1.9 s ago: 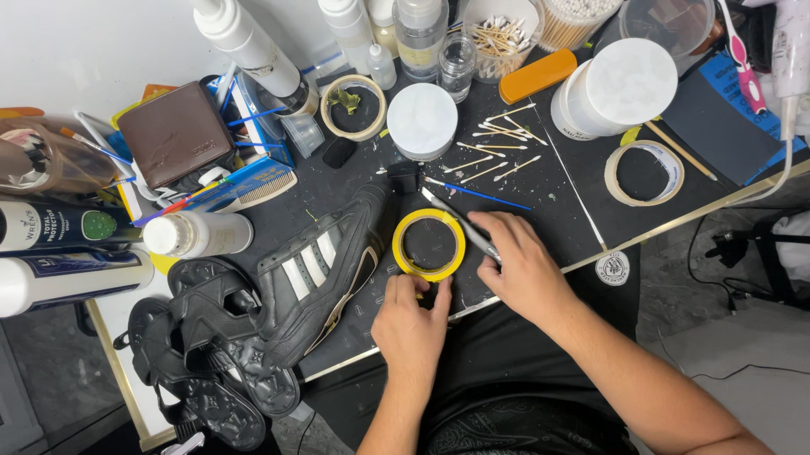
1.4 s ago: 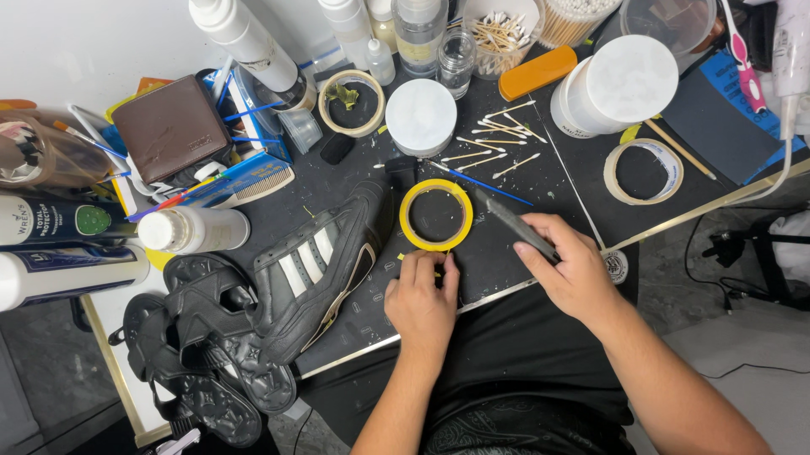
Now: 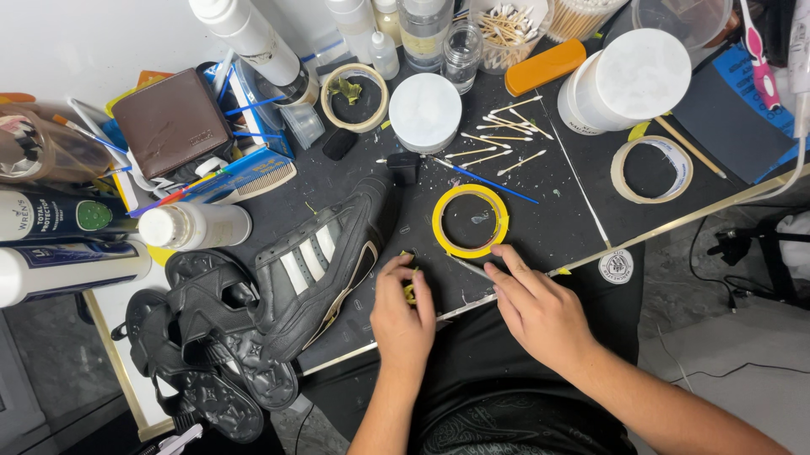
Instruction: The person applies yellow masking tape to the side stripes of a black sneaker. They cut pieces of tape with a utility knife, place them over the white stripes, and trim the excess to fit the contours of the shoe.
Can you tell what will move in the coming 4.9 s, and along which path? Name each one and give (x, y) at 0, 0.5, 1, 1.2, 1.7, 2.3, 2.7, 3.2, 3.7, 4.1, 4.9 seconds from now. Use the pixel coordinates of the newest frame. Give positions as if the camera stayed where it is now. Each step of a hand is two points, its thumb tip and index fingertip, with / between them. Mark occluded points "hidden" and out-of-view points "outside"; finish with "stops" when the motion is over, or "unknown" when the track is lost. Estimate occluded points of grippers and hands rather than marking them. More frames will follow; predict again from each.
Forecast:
yellow masking tape roll: (470, 221) (470, 221) (470, 221) (470, 221) (470, 221) (470, 221) (470, 221) (567, 179) (515, 199) (576, 208) (576, 208)
grey and red utility knife: (487, 274) (577, 270) (581, 273) (561, 244) (525, 209) (582, 189) (618, 178) (570, 182) (538, 201) (572, 203) (571, 214)
crumpled yellow tape scraps: (410, 293) (414, 253) (403, 265) (404, 271) (445, 222) (512, 141) (514, 74) outside stops
left hand: (419, 275)/(410, 270) (411, 255)/(406, 246) (413, 255)/(405, 252) (413, 258)/(399, 238) (436, 266)/(426, 263) (540, 134)/(534, 122) outside (506, 249)/(492, 204) (495, 246)/(467, 228) (526, 238)/(525, 214) (515, 153)/(508, 143)
right hand: (499, 290)/(493, 267) (576, 285)/(571, 257) (563, 277)/(569, 263) (546, 258)/(541, 248) (512, 228)/(504, 224) (556, 201)/(549, 179) (592, 187)/(585, 197) (538, 205)/(540, 189) (521, 220)/(534, 213) (534, 222)/(563, 225) (532, 223)/(564, 230)

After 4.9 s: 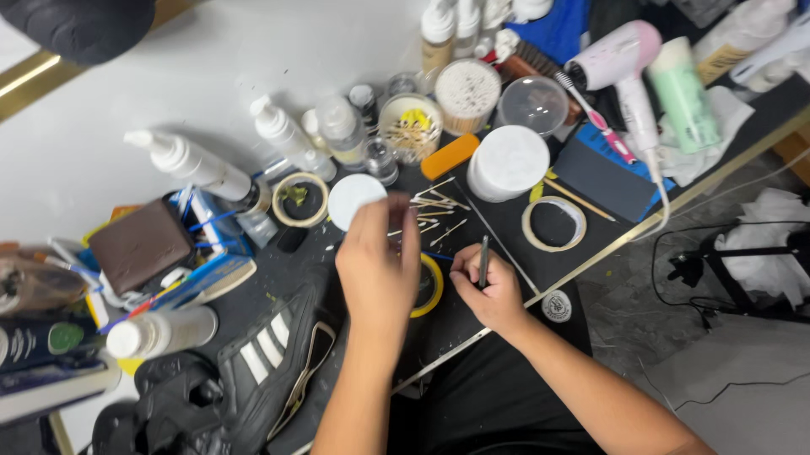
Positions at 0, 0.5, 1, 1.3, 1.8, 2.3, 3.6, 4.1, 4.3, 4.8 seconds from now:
yellow masking tape roll: (421, 286) (343, 301) (329, 317) (340, 322) (354, 320) (343, 317) stops
grey and red utility knife: (483, 263) (410, 303) (409, 301) (405, 309) (413, 295) (400, 297) (396, 350) (404, 345) (412, 345) (431, 292)
yellow tape strip: hidden hidden hidden (375, 329) (366, 342) (364, 345) (367, 356) (362, 363) (358, 352) (327, 347)
left hand: (408, 219)/(402, 211) (387, 312)/(371, 312) (381, 321)/(373, 324) (373, 339)/(365, 343) (359, 370)/(352, 369) (357, 372)/(349, 369) (365, 391)/(355, 394) (355, 387)/(345, 393) (357, 383)/(348, 388) (344, 368)/(333, 363)
right hand: (455, 274)/(480, 277) (411, 308)/(397, 293) (398, 319)/(398, 296) (408, 321)/(409, 294) (439, 280)/(408, 279) (427, 316)/(434, 312) (423, 362)/(414, 338) (440, 362)/(420, 333) (443, 349)/(429, 327) (389, 342)/(385, 322)

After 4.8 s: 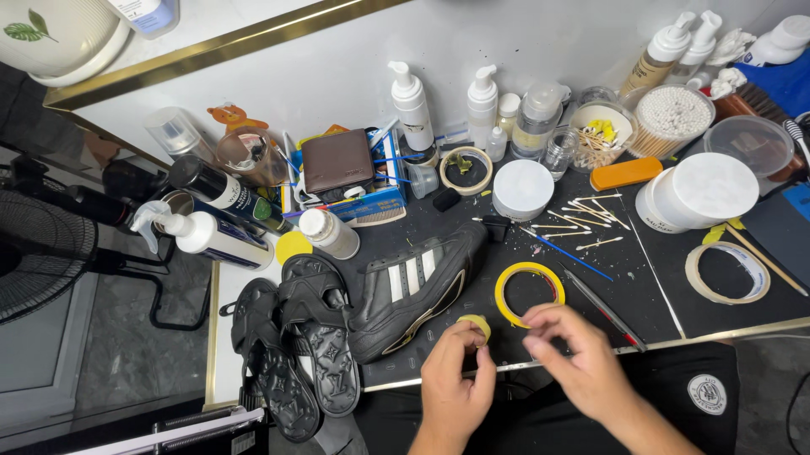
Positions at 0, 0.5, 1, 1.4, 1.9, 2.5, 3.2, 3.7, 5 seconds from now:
black sneaker with white stripes: (416, 288) (416, 288) (410, 277) (421, 282) (448, 316) (458, 333) (469, 334) stops
yellow tape strip: (475, 324) (501, 325) (523, 310) (523, 312) (514, 311) (478, 320) (463, 324) stops
left hand: (485, 348)/(478, 339) (492, 361)/(481, 327) (380, 270)/(361, 249) (389, 269)/(384, 256) (419, 308)/(423, 307) (428, 329)/(425, 305) (448, 312)/(446, 304) (456, 318)/(454, 309) (450, 319)/(449, 306)
right hand: (528, 343)/(529, 324) (509, 321)/(496, 317) (525, 308)/(517, 305) (525, 307)/(517, 309) (511, 313)/(505, 305) (483, 319)/(480, 319) (473, 326)/(473, 327) (474, 325)/(476, 327) (475, 335)/(481, 331)

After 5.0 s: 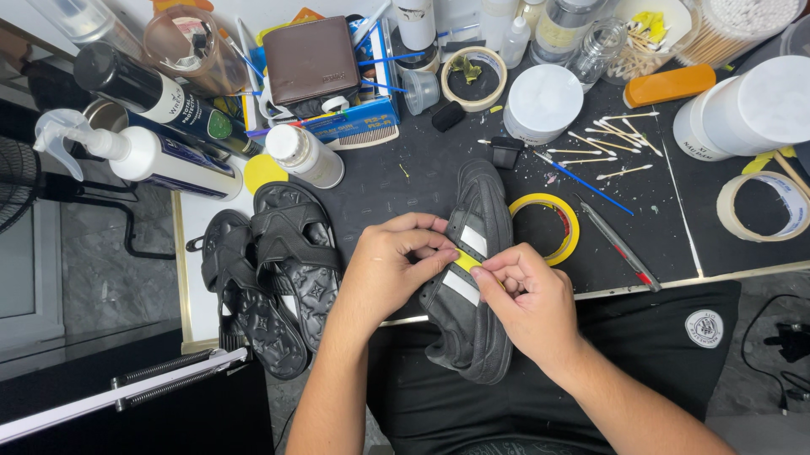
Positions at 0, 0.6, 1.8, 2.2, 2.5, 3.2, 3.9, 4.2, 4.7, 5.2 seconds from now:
left hand: (451, 256)/(450, 241) (450, 258)/(450, 243) (460, 269)/(441, 235) (462, 272)/(442, 238) (464, 274)/(444, 239) (464, 273)/(444, 239) (465, 274)/(447, 240) (465, 274)/(447, 240) (459, 262)/(445, 229) (462, 255)/(448, 238)

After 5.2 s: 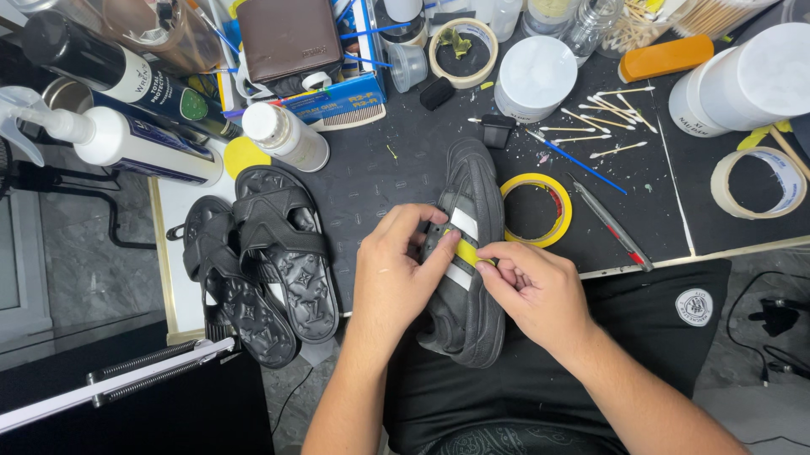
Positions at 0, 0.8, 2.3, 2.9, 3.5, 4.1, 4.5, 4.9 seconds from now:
grey and red utility knife: (613, 225) (613, 225) (613, 225) (633, 197) (491, 240) (487, 242) stops
black sneaker with white stripes: (467, 255) (467, 256) (470, 229) (461, 214) (467, 231) stops
yellow tape strip: (467, 252) (466, 253) (453, 226) (447, 220) (462, 230) stops
left hand: (455, 238)/(439, 221) (447, 238)/(427, 212) (452, 247)/(472, 172) (467, 266)/(430, 186) (470, 272)/(450, 193) (470, 272)/(453, 196) (472, 272)/(454, 224) (457, 264)/(451, 256)
right hand: (482, 268)/(484, 253) (492, 282)/(482, 266) unknown

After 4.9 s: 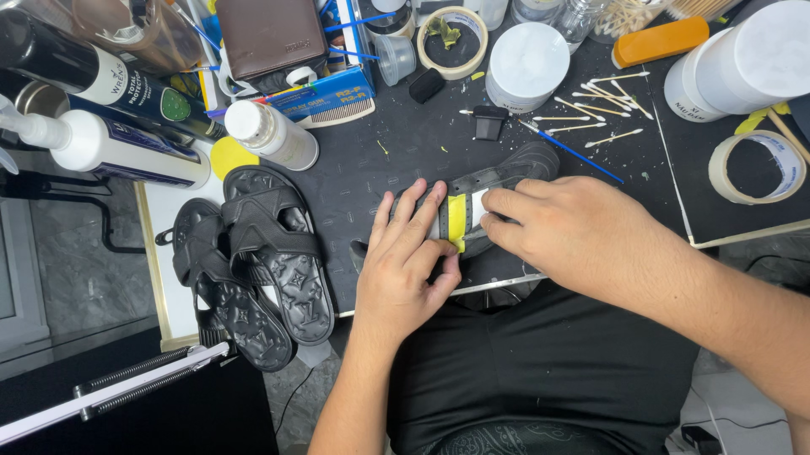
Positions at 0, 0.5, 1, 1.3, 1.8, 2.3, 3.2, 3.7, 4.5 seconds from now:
grey and red utility knife: (478, 234) (481, 234) (486, 231) (497, 228) (524, 219) (509, 213) (491, 224) (488, 221) (497, 215)
black sneaker with white stripes: (462, 221) (463, 222) (462, 223) (461, 222) (469, 234) stops
yellow tape strip: (457, 221) (459, 223) (456, 223) (455, 220) (471, 231) stops
small yellow tape offcut: hidden hidden hidden (459, 255) (450, 263) (412, 235) (415, 217) stops
left hand: (453, 258)/(447, 250) (455, 262)/(448, 253) (452, 262)/(445, 253) (449, 265)/(443, 257) (446, 276)/(437, 272) (417, 241)/(423, 221) (448, 204)/(451, 199) (453, 206)/(452, 202) (457, 212)/(453, 200)
right hand: (526, 242)/(488, 217) (530, 242)/(493, 219) (535, 241)/(500, 217) (526, 243)/(509, 221) (503, 230)/(503, 185) (491, 219)/(482, 189) (512, 238)/(504, 223) (509, 234)/(499, 219) (519, 228)/(514, 216)

